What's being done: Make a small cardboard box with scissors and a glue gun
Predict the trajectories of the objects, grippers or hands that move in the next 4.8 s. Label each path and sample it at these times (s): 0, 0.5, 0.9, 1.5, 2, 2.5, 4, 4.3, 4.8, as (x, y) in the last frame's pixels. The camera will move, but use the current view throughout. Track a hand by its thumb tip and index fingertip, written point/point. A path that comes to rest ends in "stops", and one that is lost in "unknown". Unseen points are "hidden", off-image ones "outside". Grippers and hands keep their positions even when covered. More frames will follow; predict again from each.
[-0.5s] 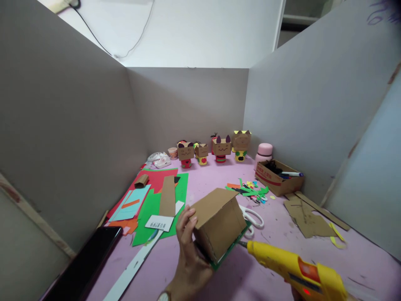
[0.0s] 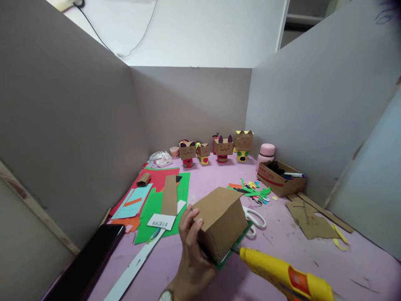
small brown cardboard box: (221, 224) (217, 221) (220, 222) (239, 239) (233, 232) (238, 232) (235, 238) (244, 250) (247, 261)
yellow glue gun: hidden hidden (314, 237) (326, 245) stops
left hand: (216, 243)/(200, 222) (215, 238)/(195, 214) (218, 239)/(196, 206) (233, 266)/(209, 209) (230, 248)/(209, 209) (226, 258)/(210, 207) (228, 238)/(215, 209) (224, 237)/(208, 209) (223, 240)/(228, 239)

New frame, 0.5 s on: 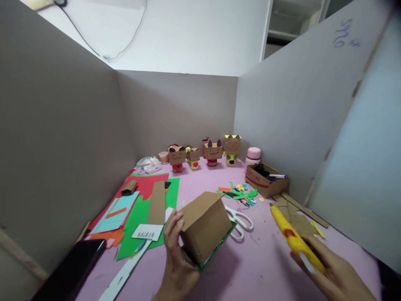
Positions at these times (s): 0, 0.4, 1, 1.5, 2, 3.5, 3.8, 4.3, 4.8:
small brown cardboard box: (206, 228) (209, 229) (227, 245) (222, 239) (226, 238) (224, 245) (232, 256) (235, 268) (229, 249)
yellow glue gun: hidden (298, 236) (308, 245) stops
left hand: (204, 246)/(182, 223) (207, 247)/(183, 215) (222, 275)/(197, 217) (218, 256)/(198, 217) (213, 267)/(198, 214) (216, 245)/(204, 216) (212, 245)/(197, 216) (211, 248)/(216, 247) (221, 269)/(192, 213)

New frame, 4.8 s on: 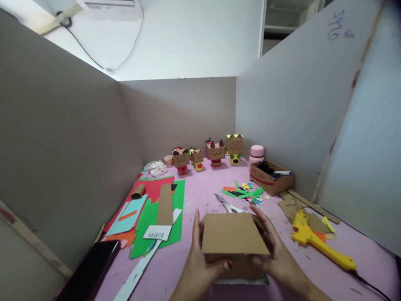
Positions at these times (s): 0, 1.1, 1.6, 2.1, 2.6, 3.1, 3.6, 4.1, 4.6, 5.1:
small brown cardboard box: (234, 246) (204, 222) (209, 229) (209, 228) (206, 225) (206, 228) (206, 231) (211, 234) (213, 230) (206, 225)
left hand: (228, 264)/(198, 213) (195, 236)/(173, 207) (203, 212)/(198, 201) (202, 211)/(197, 202) (197, 204)/(194, 193) (198, 206)/(196, 197) (194, 211)/(192, 200) (194, 214)/(192, 199) (199, 214)/(196, 204) (199, 211)/(195, 200)
right hand: (256, 255)/(252, 208) (237, 222)/(236, 202) (197, 210)/(195, 197) (197, 211)/(194, 200) (198, 201)/(196, 193) (195, 208)/(194, 198) (193, 213)/(192, 201) (196, 215)/(194, 204) (197, 213)/(195, 203) (198, 208)/(197, 198)

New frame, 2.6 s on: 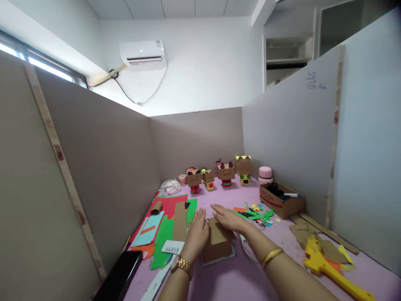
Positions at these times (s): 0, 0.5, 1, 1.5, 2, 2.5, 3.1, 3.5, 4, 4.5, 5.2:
small brown cardboard box: (218, 241) (217, 244) (217, 246) (223, 250) (224, 246) (218, 241) (218, 240) (217, 242) (212, 246) (218, 241) (221, 242)
left hand: (210, 219)/(207, 210) (210, 222)/(208, 213) (207, 226)/(205, 215) (207, 228)/(205, 215) (211, 229)/(209, 220) (212, 226)/(208, 216) (212, 222)/(207, 212) (207, 218)/(204, 211) (182, 220)/(179, 215) (208, 209)/(205, 200) (235, 222)/(224, 207)
right hand: (210, 217)/(209, 209) (208, 223)/(207, 214) (206, 228)/(205, 216) (208, 230)/(207, 219) (209, 229)/(208, 219) (211, 224)/(209, 215) (213, 224)/(211, 214) (214, 225)/(212, 214) (194, 232)/(194, 218) unknown

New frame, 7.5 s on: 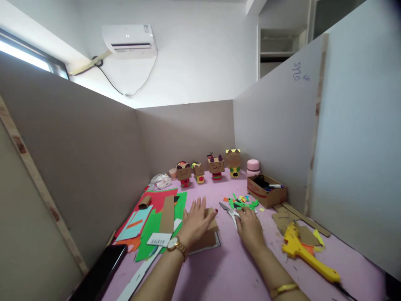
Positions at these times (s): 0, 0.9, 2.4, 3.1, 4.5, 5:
small brown cardboard box: (206, 232) (202, 228) (209, 227) (215, 231) (207, 227) (201, 236)
left hand: (218, 215)/(207, 201) (194, 235)/(175, 214) (181, 232)/(184, 215) (189, 225)/(191, 212) (190, 230)/(195, 228) (185, 224)/(202, 225)
right hand: (235, 216)/(235, 211) (214, 241)/(221, 208) unknown

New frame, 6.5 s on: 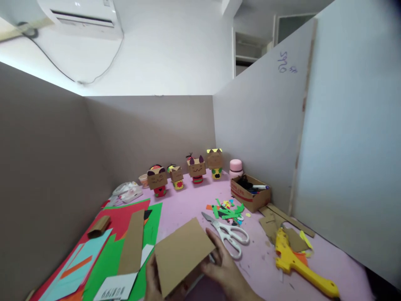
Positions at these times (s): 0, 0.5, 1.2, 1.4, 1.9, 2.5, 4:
small brown cardboard box: (185, 257) (180, 254) (181, 262) (197, 270) (193, 266) (194, 270) (194, 270)
left hand: (180, 271)/(156, 247) (178, 264)/(153, 244) (188, 280)/(166, 246) (195, 294)/(184, 247) (170, 297)/(173, 253) (156, 278)/(147, 267) (150, 277)/(155, 288)
right hand: (205, 264)/(206, 231) (215, 244)/(213, 227) (228, 242)/(224, 229) (223, 262)/(215, 236) (225, 266)/(219, 246) (228, 260)/(222, 247) (229, 244)/(223, 234)

